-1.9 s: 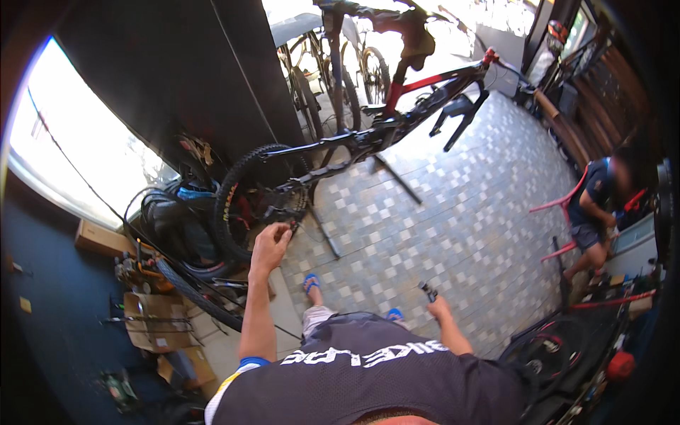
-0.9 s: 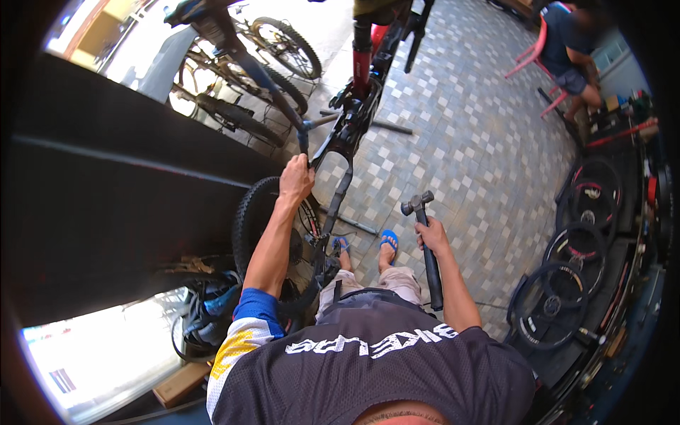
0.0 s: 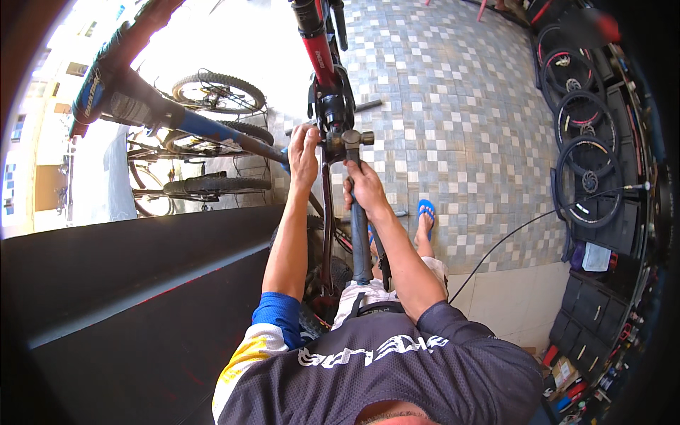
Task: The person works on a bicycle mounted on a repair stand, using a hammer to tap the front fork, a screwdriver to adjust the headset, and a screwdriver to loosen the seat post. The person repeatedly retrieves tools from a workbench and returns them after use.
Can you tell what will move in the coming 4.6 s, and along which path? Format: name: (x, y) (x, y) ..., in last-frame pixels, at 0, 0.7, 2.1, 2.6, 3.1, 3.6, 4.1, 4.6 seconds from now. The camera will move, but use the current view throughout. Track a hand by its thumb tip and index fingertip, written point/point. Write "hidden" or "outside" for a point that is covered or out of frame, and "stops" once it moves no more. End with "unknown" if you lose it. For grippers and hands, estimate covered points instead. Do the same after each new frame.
ball-peen hammer: (357, 197) (398, 188) (362, 199) (369, 194) (377, 194) (357, 198) (392, 207) (397, 215)
black metal linkage arm: (319, 125) (314, 135) (305, 141) (303, 140) (301, 142) (301, 142) (298, 145) (280, 147)
left hand: (306, 128)/(319, 134) (301, 123)/(314, 134) (287, 124)/(300, 133) (285, 123)/(299, 131) (283, 123)/(297, 130) (283, 123)/(294, 130) (274, 122)/(289, 138) (249, 119)/(260, 137)
right hand: (349, 161)/(342, 165) (407, 148)/(398, 154) (363, 155)/(357, 162) (379, 150)/(370, 157) (389, 151)/(382, 160) (358, 155)/(353, 166) (391, 162)/(382, 167) (396, 176)/(386, 181)

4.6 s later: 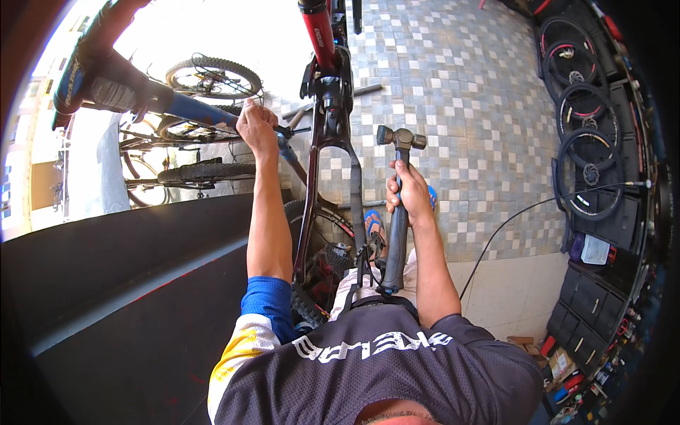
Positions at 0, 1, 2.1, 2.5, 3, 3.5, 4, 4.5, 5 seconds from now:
ball-peen hammer: (401, 202) (520, 300) (537, 337) (570, 338) (624, 339) hidden hidden hidden hidden
black metal linkage arm: (278, 129) (571, 243) (609, 301) (620, 291) (627, 298) (623, 312) (618, 317) (611, 331) (620, 354)
left hand: (246, 100)/(257, 118) (576, 193)/(567, 218) (623, 286)/(620, 288) (632, 277)/(629, 279) (637, 285)/(634, 287) (633, 296)/(629, 301) (627, 306)/(622, 312) (620, 320)/(615, 326) (630, 345)/(625, 347)
right hand: (401, 161)/(390, 166) (526, 279)/(524, 280) (545, 330)/(541, 329) (574, 333)/(572, 334) (631, 332)/(629, 331) unknown

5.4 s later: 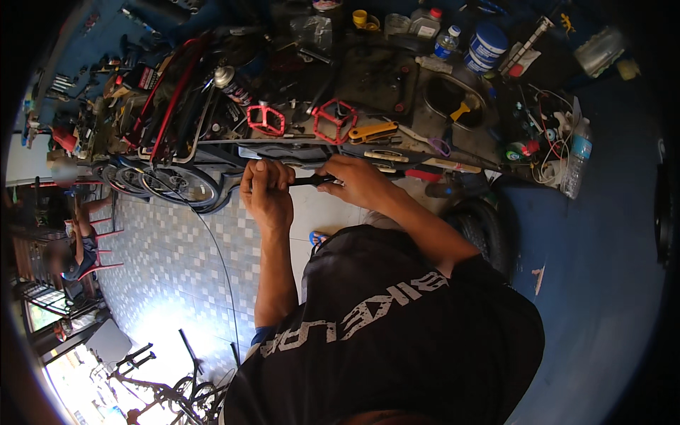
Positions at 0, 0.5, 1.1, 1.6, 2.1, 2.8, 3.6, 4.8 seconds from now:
black metal linkage arm: (304, 181) (334, 130) (334, 105) (359, 83) (367, 78) (343, 84) (311, 86) (346, 121)
left hand: (258, 162)/(265, 183) (294, 106)/(302, 125) (276, 90)/(289, 111) (293, 61)/(305, 83) (310, 50)/(317, 74) (278, 54)/(288, 74) (254, 79)/(278, 87) (350, 122)/(352, 124)
right hand: (321, 190)/(321, 172) (378, 140)/(378, 130) (389, 82)/(375, 78) (395, 89)/(371, 83) (396, 81)/(378, 78) (378, 85)/(369, 87) (344, 84)/(335, 81) (336, 102)/(335, 95)

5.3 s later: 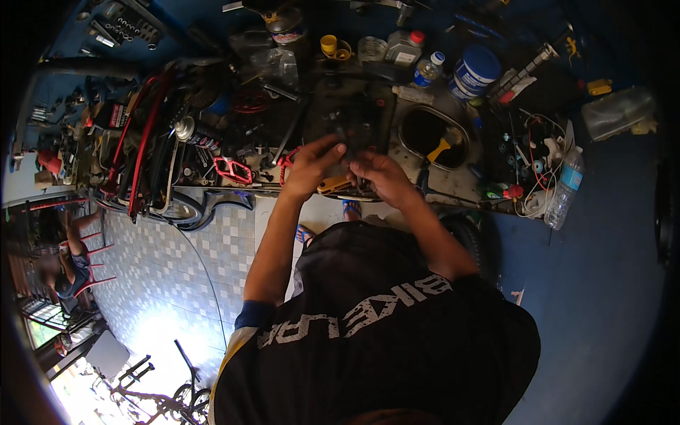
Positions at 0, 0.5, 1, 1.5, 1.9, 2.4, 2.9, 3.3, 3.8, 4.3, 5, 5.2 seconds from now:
black metal linkage arm: (350, 161) (386, 123) (387, 128) (390, 137) (385, 129) hidden hidden hidden hidden hidden (373, 135) (373, 135)
yellow folding hex key set: (334, 185) (334, 185) (334, 185) (334, 185) (334, 185) (334, 185) (334, 185) (334, 185) (334, 185) (334, 185) (339, 179) (346, 174)
left hand: (344, 146)/(350, 137) (322, 163)/(328, 159) (308, 165)/(314, 160) (296, 184)/(303, 179) (285, 200)/(291, 193) (240, 310)/(242, 303) (264, 379)/(277, 373) (254, 362)/(267, 363) (256, 353)/(264, 352) (254, 339)/(259, 339) (266, 259)/(267, 263) (276, 253)/(276, 257)
right hand: (354, 163)/(348, 169) (381, 129)/(386, 130) (385, 141)/(393, 126) (384, 154)/(392, 133) (386, 144)/(392, 128) (224, 272)/(207, 267) (241, 379)/(237, 371) (230, 352)/(219, 354) (239, 350)/(227, 348) (246, 343)/(236, 335) (337, 183)/(334, 168) (345, 184)/(341, 167)

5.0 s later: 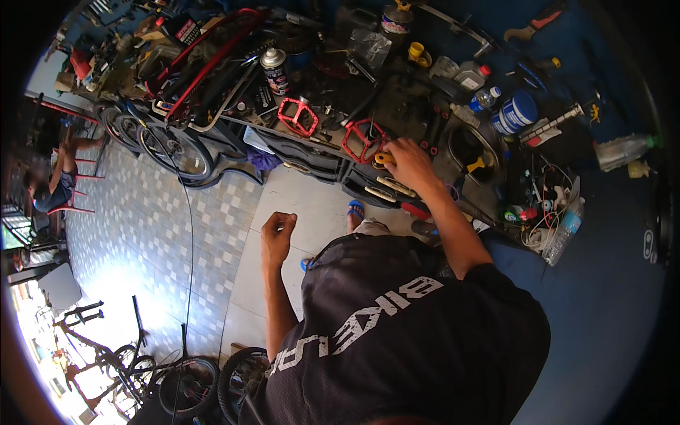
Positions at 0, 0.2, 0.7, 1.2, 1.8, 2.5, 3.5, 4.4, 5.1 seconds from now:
yellow folding hex key set: (391, 160) (394, 160) (299, 155) (197, 323) (127, 307) (92, 329) (89, 331) (101, 334) (100, 333)
left hand: (295, 216)/(291, 222) (307, 213)/(303, 219) (259, 263)/(260, 264) (207, 327)/(205, 316) (124, 310)/(123, 307) (99, 329)/(97, 333) (92, 340)/(94, 336) (106, 342)/(107, 339) (105, 342)/(107, 339)
right hand: (387, 164)/(389, 150) (392, 168)/(392, 153) (306, 161)/(304, 135) (203, 319)/(193, 308) (126, 307)/(138, 307) (83, 318)/(97, 331) (92, 331)/(95, 330) (102, 336)/(105, 334) (101, 335)/(106, 335)

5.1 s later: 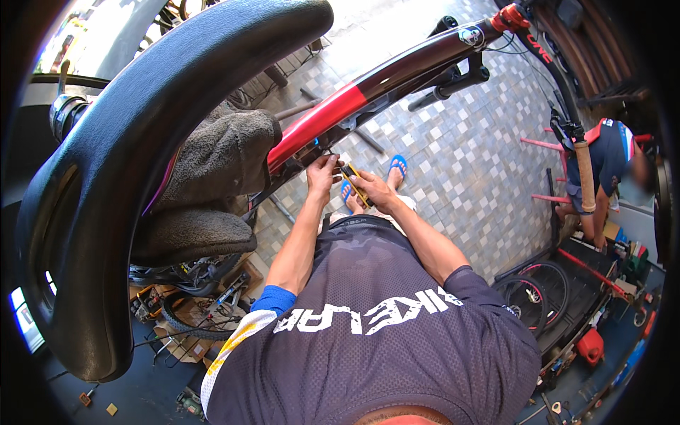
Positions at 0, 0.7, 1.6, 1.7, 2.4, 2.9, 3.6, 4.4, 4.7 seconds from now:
right hand: (352, 176)/(346, 175) (347, 187)/(350, 172) (345, 189)/(358, 178) (345, 187)/(357, 177) (345, 185)/(352, 177) (344, 188)/(354, 179) (346, 181)/(356, 175) (349, 186)/(354, 170) (353, 193)/(358, 178)

